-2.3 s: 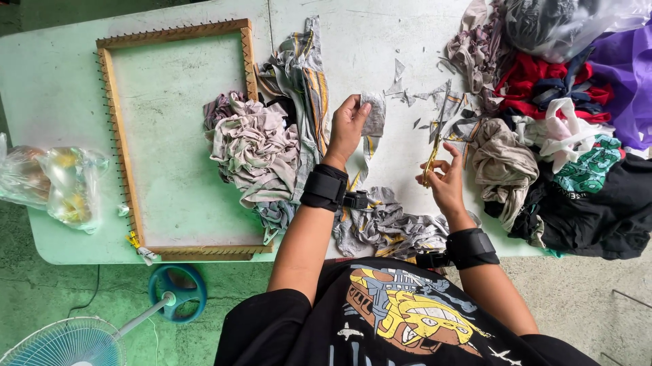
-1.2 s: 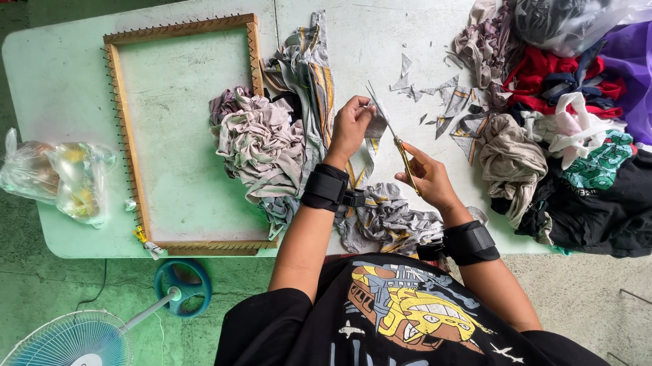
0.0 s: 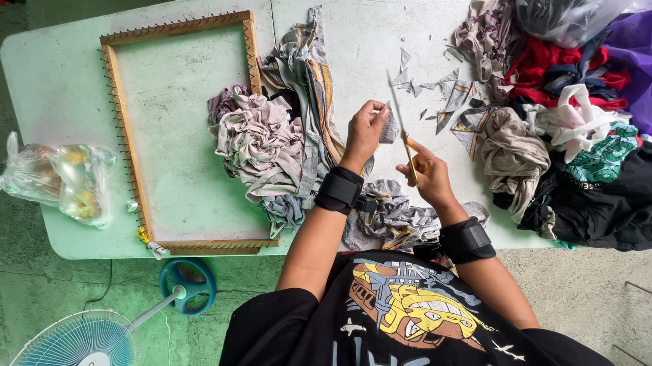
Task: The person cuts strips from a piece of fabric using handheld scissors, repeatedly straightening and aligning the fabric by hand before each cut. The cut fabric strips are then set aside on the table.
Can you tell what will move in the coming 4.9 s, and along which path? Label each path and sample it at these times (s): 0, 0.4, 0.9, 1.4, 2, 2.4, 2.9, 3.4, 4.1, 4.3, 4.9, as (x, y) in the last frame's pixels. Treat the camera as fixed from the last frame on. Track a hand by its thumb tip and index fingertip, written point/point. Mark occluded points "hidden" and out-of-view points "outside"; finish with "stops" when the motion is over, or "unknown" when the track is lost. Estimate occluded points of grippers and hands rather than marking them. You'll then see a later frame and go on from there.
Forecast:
gold-handled scissors: (403, 135) (416, 114) (433, 124) (426, 121) (418, 114) (407, 82) (397, 84) (409, 85) (415, 88) (411, 86) (419, 84)
gray fabric strip: (387, 127) (402, 164) stops
gray fabric strip with yellow stripes: (320, 79) (320, 79) (321, 79) (346, 95) (369, 106) (379, 119) (380, 121) (379, 127) (382, 133) (385, 133) (393, 135)
left hand: (387, 110)/(388, 113) (406, 145)/(401, 145) (365, 143)/(352, 121) (369, 127)/(365, 116) (372, 106)/(365, 94) (375, 122)/(370, 115) (378, 126)/(378, 123) (377, 126)/(377, 124) (382, 133)/(376, 120) (381, 133)/(377, 128) (374, 126)/(373, 127)
right hand: (397, 169)/(407, 140) (409, 146)/(421, 119) (429, 155)/(442, 128) (421, 152)/(434, 126) (408, 142)/(422, 121) (391, 119)/(403, 91) (387, 123)/(404, 91) (395, 123)/(415, 89) (405, 127)/(417, 97) (403, 126)/(416, 95) (401, 126)/(424, 91)

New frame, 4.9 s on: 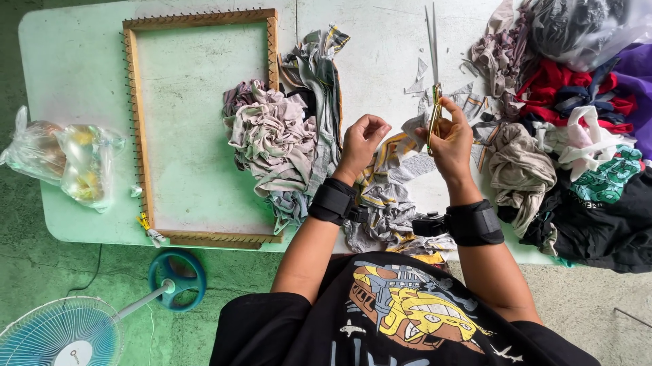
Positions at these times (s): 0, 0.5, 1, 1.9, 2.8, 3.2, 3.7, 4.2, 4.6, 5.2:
gold-handled scissors: (436, 90) (438, 96) (440, 97) (398, 146) (398, 139) (402, 138) (412, 127) (475, 97) (526, 99) (462, 108)
gray fabric strip with yellow stripes: (410, 135) (408, 138) (391, 132) (375, 107) (377, 105) (385, 112) (381, 123) (425, 141) (434, 148) (433, 136)
left hand: (388, 127)/(387, 128) (403, 136)/(387, 137) (380, 116)/(376, 110) (378, 120)/(366, 88) (383, 121)/(376, 88) (390, 130)/(385, 94) (378, 134)/(384, 98) (416, 167)/(413, 123) (378, 176)/(375, 187) (433, 142)/(435, 134)
right hand: (414, 129)/(440, 97) (416, 131)/(441, 103) (422, 129)/(441, 105) (404, 181)/(397, 159) (397, 173)/(397, 153) (400, 162)/(401, 144) (405, 153)/(407, 136) (443, 122)/(465, 98) (486, 119)/(516, 98) (439, 133)/(458, 105)

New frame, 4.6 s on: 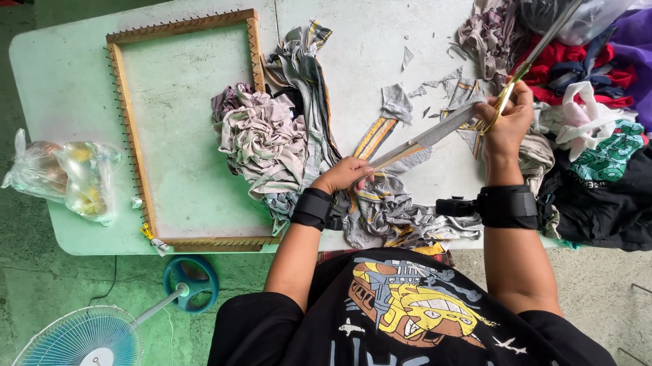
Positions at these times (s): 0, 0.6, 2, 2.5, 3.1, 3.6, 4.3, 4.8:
gold-handled scissors: (514, 79) (448, 95) (419, 126) (421, 133) (423, 130) (430, 131) (458, 125) (472, 132)
gray fabric strip with yellow stripes: (426, 137) (421, 126) (403, 109) (400, 109) (405, 113) (407, 111) (364, 129) (367, 128)
left hand: (372, 170)/(371, 181) (421, 132)/(424, 123) (403, 92)/(401, 92) (400, 91)/(399, 90) (406, 95)/(405, 95) (404, 95)/(404, 94) (352, 100)/(354, 103) (352, 110)/(355, 109)
right hand: (475, 104)/(505, 80) (426, 123)/(444, 92) (409, 166)/(422, 135) (412, 168)/(426, 144) (412, 164)/(425, 142) (417, 159)/(431, 142) (460, 159)/(465, 131) (430, 153)/(440, 153)

